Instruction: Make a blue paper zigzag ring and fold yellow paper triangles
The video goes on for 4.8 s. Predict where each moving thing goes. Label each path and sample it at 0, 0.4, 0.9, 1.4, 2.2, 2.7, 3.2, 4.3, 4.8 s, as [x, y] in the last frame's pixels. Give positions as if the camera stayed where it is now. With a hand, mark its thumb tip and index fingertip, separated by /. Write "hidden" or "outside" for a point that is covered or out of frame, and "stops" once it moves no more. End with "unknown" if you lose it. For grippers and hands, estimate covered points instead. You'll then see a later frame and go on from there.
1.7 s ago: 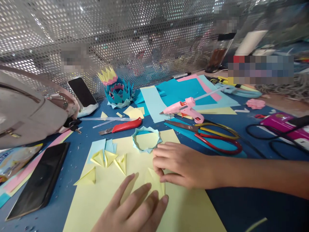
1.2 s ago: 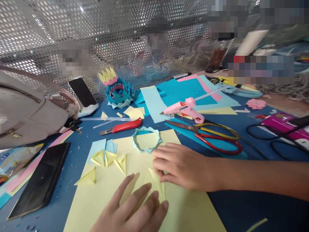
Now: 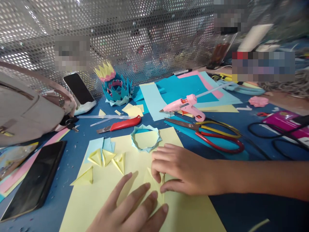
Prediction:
yellow folded paper triangle: [157, 185] [157, 186] [157, 185] [151, 178] [148, 175] [153, 177] stops
left hand: [153, 219]/[165, 208] [154, 222]/[166, 207] [152, 215]/[164, 202] [146, 211]/[158, 194] [143, 206]/[154, 192] [148, 215]/[157, 195] [148, 212]/[159, 195] [148, 215]/[159, 197] [148, 211]/[158, 195]
right hand: [157, 192]/[160, 181] [156, 187]/[161, 181] [153, 183]/[161, 178] [168, 193]/[161, 187] [168, 188]/[151, 178] [153, 177]/[158, 174] [150, 177]/[156, 170] [149, 178]/[157, 171] [149, 176]/[157, 171]

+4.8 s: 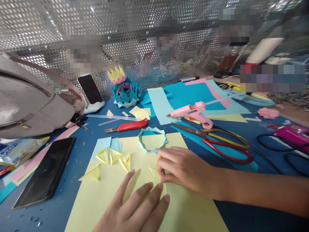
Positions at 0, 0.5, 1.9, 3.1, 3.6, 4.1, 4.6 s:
left hand: [155, 213]/[165, 199] [156, 214]/[167, 200] [159, 222]/[168, 205] [158, 229]/[173, 219] [160, 226]/[171, 204] unknown
right hand: [156, 178]/[163, 174] [174, 193]/[166, 189] [161, 178]/[166, 177] [160, 177]/[166, 177] [161, 177]/[166, 176] [176, 197]/[171, 193] [176, 179]/[169, 177]

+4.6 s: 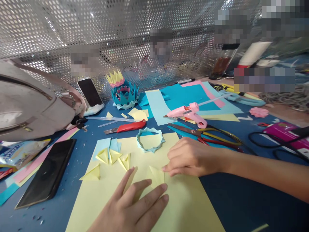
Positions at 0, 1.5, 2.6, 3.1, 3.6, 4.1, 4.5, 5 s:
yellow folded paper triangle: [158, 177] [157, 176] [157, 179] [158, 186] [158, 184] [157, 179] [157, 179] [161, 186]
left hand: [154, 213]/[166, 198] [158, 226]/[166, 198] [152, 224]/[163, 200] outside/[163, 201] outside/[164, 198] [152, 215]/[164, 197] [152, 212]/[163, 197] outside/[162, 212]
right hand: [170, 175]/[165, 174] [163, 177]/[164, 179] [170, 183]/[167, 182] [159, 175]/[158, 177] [158, 181]/[159, 178] [168, 194]/[160, 183] [163, 178]/[162, 173] [172, 203]/[166, 193]

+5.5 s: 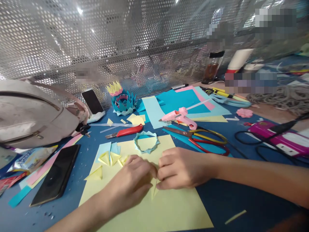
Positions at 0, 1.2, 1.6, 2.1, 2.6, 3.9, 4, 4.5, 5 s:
yellow folded paper triangle: [154, 185] [156, 200] [159, 210] [160, 185] [162, 182] stops
left hand: [147, 180]/[155, 181] [153, 196]/[155, 201] [154, 196]/[156, 205] [142, 175]/[160, 175] [161, 227]/[158, 184] [147, 197]/[152, 183] [148, 201]/[153, 183] stops
right hand: [162, 185]/[158, 186] [169, 207]/[163, 206] [158, 187]/[155, 180] [163, 174]/[161, 175] [163, 169]/[162, 170] [160, 167]/[164, 171] [160, 168]/[164, 171] [159, 174]/[155, 167] [160, 175]/[156, 170]

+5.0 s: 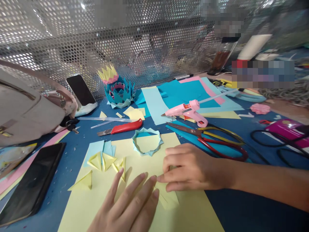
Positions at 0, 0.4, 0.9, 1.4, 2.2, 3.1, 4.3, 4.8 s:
yellow folded paper triangle: [167, 195] [167, 196] [167, 196] [167, 196] [167, 196] [167, 196] [165, 188] [165, 185]
left hand: [152, 223]/[157, 193] [150, 221]/[156, 194] [149, 221]/[157, 194] [149, 219]/[156, 192] [145, 213]/[157, 193] [152, 227]/[160, 197] [144, 213]/[157, 192] outside/[161, 196]
right hand: [168, 191]/[161, 181] [166, 189]/[161, 182] [166, 188]/[161, 179] [163, 179]/[169, 180] [169, 188]/[173, 182] [168, 187]/[171, 185] [171, 182]/[178, 183] [164, 182]/[165, 175]

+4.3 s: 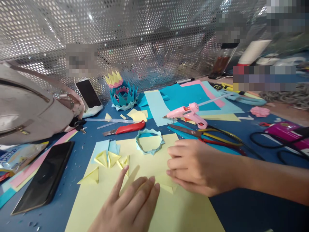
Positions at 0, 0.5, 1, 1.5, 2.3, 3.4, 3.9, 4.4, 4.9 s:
yellow folded paper triangle: [166, 183] [166, 180] [169, 188] [169, 186] [163, 187] [164, 187] [165, 191] [169, 197] [168, 197]
left hand: [147, 204]/[159, 186] outside/[162, 189] outside/[165, 197] outside/[165, 199] outside/[178, 221] outside/[179, 222] outside/[180, 222] [160, 227]/[168, 204] [155, 217]/[160, 195]
right hand: [172, 177]/[178, 178] [165, 177]/[166, 171] [163, 180]/[167, 180] [164, 176]/[164, 180] [165, 182]/[161, 174] [168, 178]/[152, 163] [165, 183]/[153, 176] [164, 184]/[165, 188] [167, 179]/[164, 186]

